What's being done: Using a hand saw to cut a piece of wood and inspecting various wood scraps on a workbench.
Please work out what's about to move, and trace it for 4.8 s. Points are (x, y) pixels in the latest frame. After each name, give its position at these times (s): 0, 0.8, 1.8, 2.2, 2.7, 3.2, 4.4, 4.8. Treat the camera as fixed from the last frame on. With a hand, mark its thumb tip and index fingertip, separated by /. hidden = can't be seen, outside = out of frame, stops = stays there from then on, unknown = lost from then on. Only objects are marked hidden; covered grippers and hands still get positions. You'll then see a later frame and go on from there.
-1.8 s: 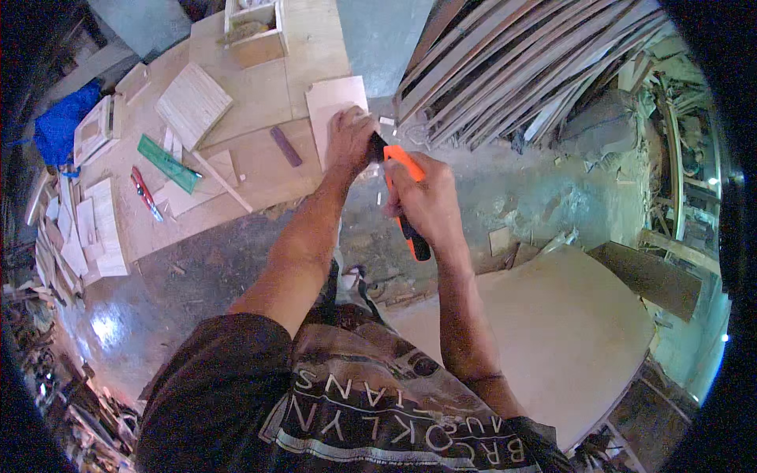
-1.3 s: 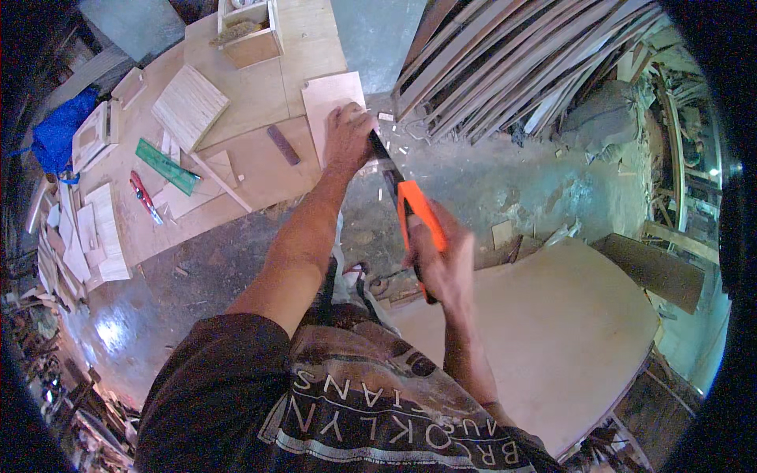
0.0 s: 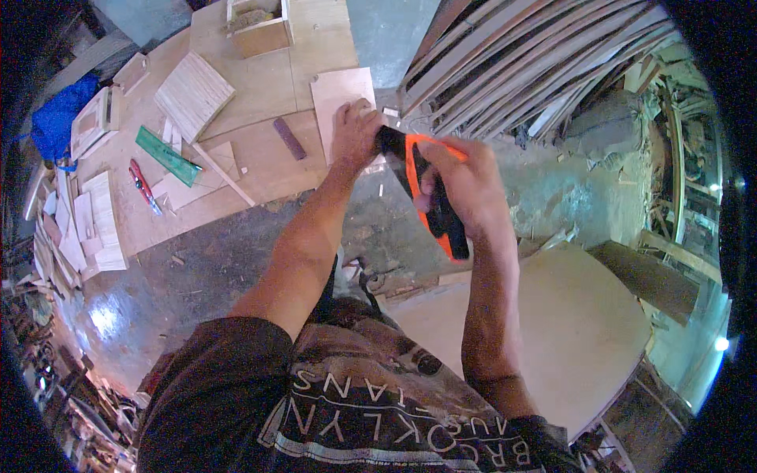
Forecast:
hand saw with orange and black handle: (405, 160) (404, 166) (461, 319) (479, 326) (456, 116) (363, 101) (329, 121) (329, 121)
rectangular plywood panel with notched corners: (339, 110) (334, 111) (339, 105) (345, 97) (360, 176) (229, 176) (335, 290) (334, 291)
left hand: (381, 133)/(381, 123) (375, 131)/(379, 121) (369, 155)/(382, 142) (379, 149)/(388, 143) (391, 154)/(381, 146) (173, 204)/(175, 204) (303, 298)/(316, 295) (304, 292)/(316, 291)
right hand: (428, 146)/(425, 171) (422, 159)/(421, 174) (468, 309)/(460, 312) (488, 321)/(480, 318) (519, 205)/(501, 189) (416, 142)/(401, 149) (353, 241)/(346, 235) (350, 251)/(343, 241)

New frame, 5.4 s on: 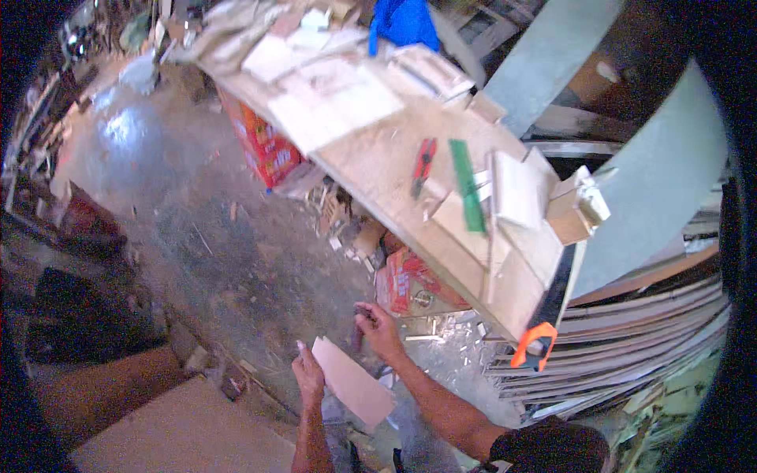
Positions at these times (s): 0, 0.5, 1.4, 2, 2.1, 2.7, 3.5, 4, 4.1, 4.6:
rectangular plywood panel with notched corners: (352, 381) (459, 336) (472, 237) (440, 215) (433, 212) (401, 180) (403, 174) (408, 152) (408, 156) (358, 152)
small dark purple sanding block: (360, 331) hidden hidden (510, 244) (521, 249) stops
L-shaped plywood piece: hidden hidden (319, 57) (319, 57) (319, 57) (319, 57) (298, 53) (295, 48) (295, 50) (300, 74)
left hand: (304, 342)/(315, 365) (430, 245)/(422, 249) (449, 215)/(447, 205) (418, 194)/(417, 188) (414, 191)/(410, 188) (295, 127)/(286, 111) (292, 113)/(296, 112) (297, 112)/(302, 114) (300, 116)/(306, 118) (304, 165)/(318, 161)
right hand: (358, 319)/(357, 307) (471, 326)/(460, 308) (491, 235)/(481, 230) (505, 249)/(523, 236) (490, 243)/(504, 229) (428, 191)/(430, 188) (436, 185)/(435, 186) (438, 162)/(437, 161) (438, 167)/(435, 167) (403, 164)/(395, 162)

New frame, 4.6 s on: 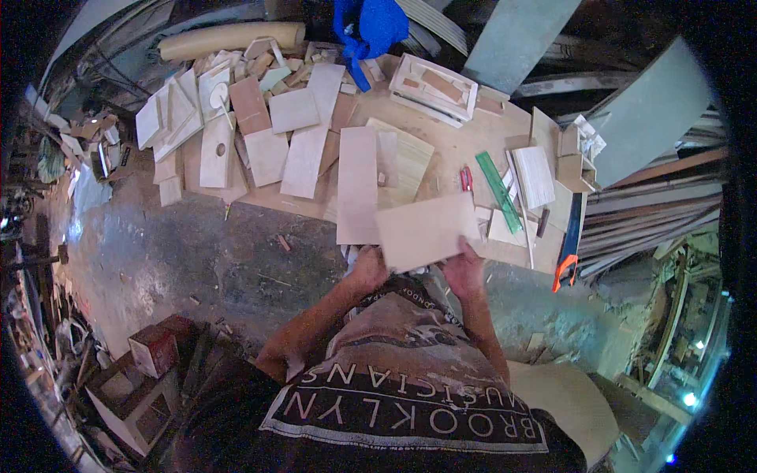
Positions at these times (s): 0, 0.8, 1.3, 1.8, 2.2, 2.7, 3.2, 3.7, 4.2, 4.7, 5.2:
rectangular plywood panel with notched corners: (428, 231) (445, 202) (477, 211) (463, 228) (455, 255) (533, 264) (382, 198) (385, 197) (448, 180) stops
L-shaped plywood piece: (357, 207) (388, 191) (403, 211) (395, 218) (411, 237) (411, 237) (422, 247) (424, 249) (417, 236) (429, 235) (417, 234)
left hand: (396, 260)/(399, 244) (355, 175)/(360, 143) (348, 183)/(353, 167) (334, 208)/(331, 197) (342, 218)/(329, 201) (344, 219)/(333, 204) (343, 224)/(330, 206) (344, 226)/(329, 208) (343, 228)/(330, 208) (339, 218)/(330, 206) (330, 222)/(330, 198)
right hand: (469, 238)/(457, 226) (466, 197)/(461, 191) (488, 218)/(484, 213) (481, 244)/(479, 229) (473, 284)/(467, 266) (546, 268)/(545, 254) (364, 185)/(356, 168) (366, 182)/(358, 166) (456, 170)/(460, 156) (439, 255)/(435, 246) (430, 239)/(432, 246)

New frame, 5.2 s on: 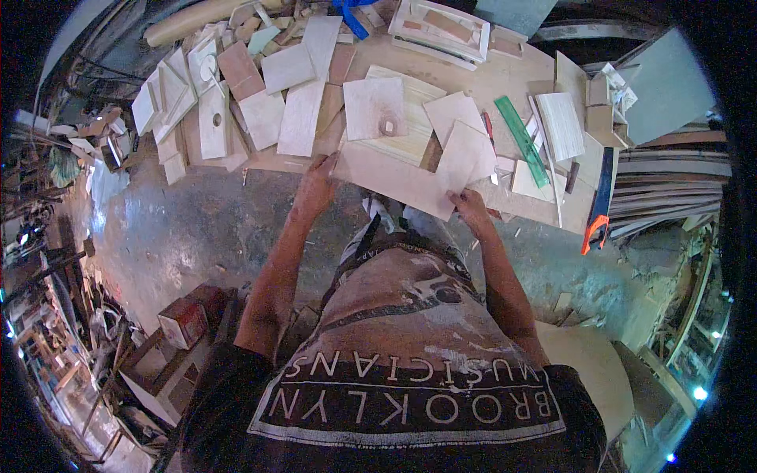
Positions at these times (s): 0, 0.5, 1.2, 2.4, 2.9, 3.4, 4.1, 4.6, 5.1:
L-shaped plywood piece: (428, 188) (429, 185) (426, 185) (425, 195) (425, 198) (428, 205) (429, 208) (432, 201) (430, 199)
left hand: (337, 179)/(335, 154) (333, 176)/(335, 150) (328, 175)/(336, 157) (332, 172)/(333, 162) (333, 173)/(332, 162) (335, 196)/(333, 170) (340, 185)/(337, 167) (344, 173)/(336, 163) (341, 168)/(337, 163)
right hand: (448, 193)/(451, 199) (446, 190)/(453, 197) (437, 194)/(449, 193) (437, 206)/(448, 197) (440, 208)/(450, 202) (440, 216)/(451, 203) (447, 225)/(450, 206) (445, 217)/(451, 203) (447, 210)/(449, 201)

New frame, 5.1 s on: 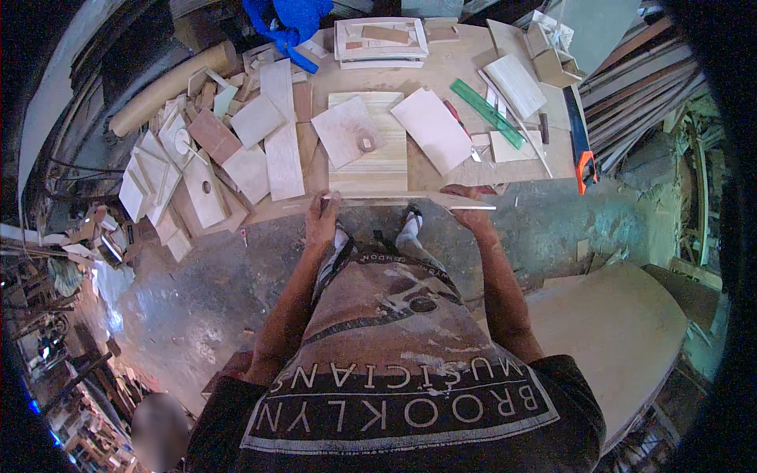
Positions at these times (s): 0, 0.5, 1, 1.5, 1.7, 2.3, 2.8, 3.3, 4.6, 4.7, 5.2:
L-shaped plywood piece: (426, 197) (426, 198) (425, 198) (426, 198) (426, 198) (428, 182) (424, 193) (422, 188) (437, 111) (435, 110) (423, 116)
left hand: (336, 196)/(330, 194) (338, 198)/(333, 195) (339, 199)/(334, 196) (340, 198)/(333, 195) (337, 196)/(334, 195) (342, 181)/(334, 189) (341, 203)/(333, 201) (341, 201)/(334, 196) (324, 122)/(327, 111) (319, 122)/(322, 111) (308, 137)/(311, 125)
right hand: (445, 201)/(444, 193) (443, 205)/(443, 194) (442, 207)/(444, 195) (444, 205)/(445, 194) (442, 204)/(443, 194) (439, 195)/(445, 184) (432, 197)/(440, 182) (434, 177)/(446, 174) (483, 114)/(480, 104) (482, 107)/(479, 98) (471, 110)/(468, 103)

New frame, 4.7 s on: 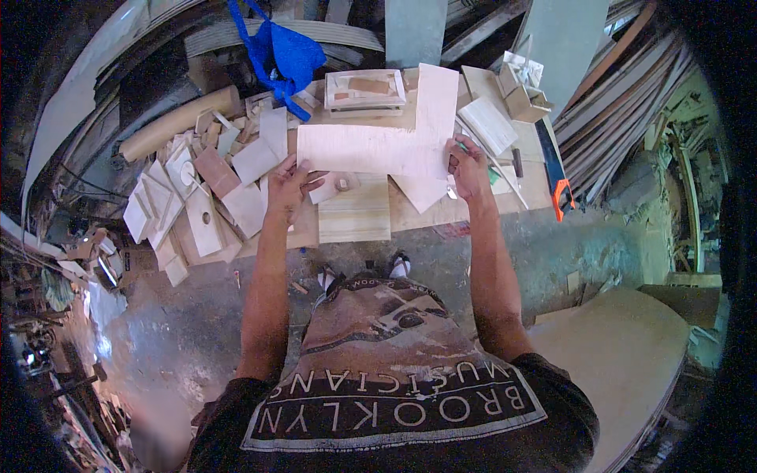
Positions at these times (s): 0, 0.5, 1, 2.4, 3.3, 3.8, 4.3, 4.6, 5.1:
L-shaped plywood piece: (408, 149) (395, 156) (362, 171) (387, 189) (471, 201) (443, 184) (417, 135) (387, 120) (387, 120)
square plywood piece with a small knob: (336, 184) (336, 184) (336, 184) (336, 184) (331, 166) (223, 176) stops
long plywood strip: (273, 138) (273, 138) (273, 138) (273, 138) (273, 138) (273, 138) (269, 158) (268, 151) (327, 200)
left hand: (308, 162)/(311, 152) (298, 174)/(301, 165) (320, 120)/(321, 104) (326, 212)/(331, 205) (318, 184)/(308, 184) (261, 201)/(233, 201) (269, 208)/(276, 203) (263, 228)/(268, 220) (293, 252)/(296, 245)
right hand: (451, 144)/(449, 136) (441, 148)/(439, 142) (401, 199)/(403, 184) (432, 218)/(423, 199) (506, 218)/(503, 207) (492, 214)/(490, 202) (458, 145)/(460, 139) (410, 135)/(407, 126) (375, 166)/(372, 166)

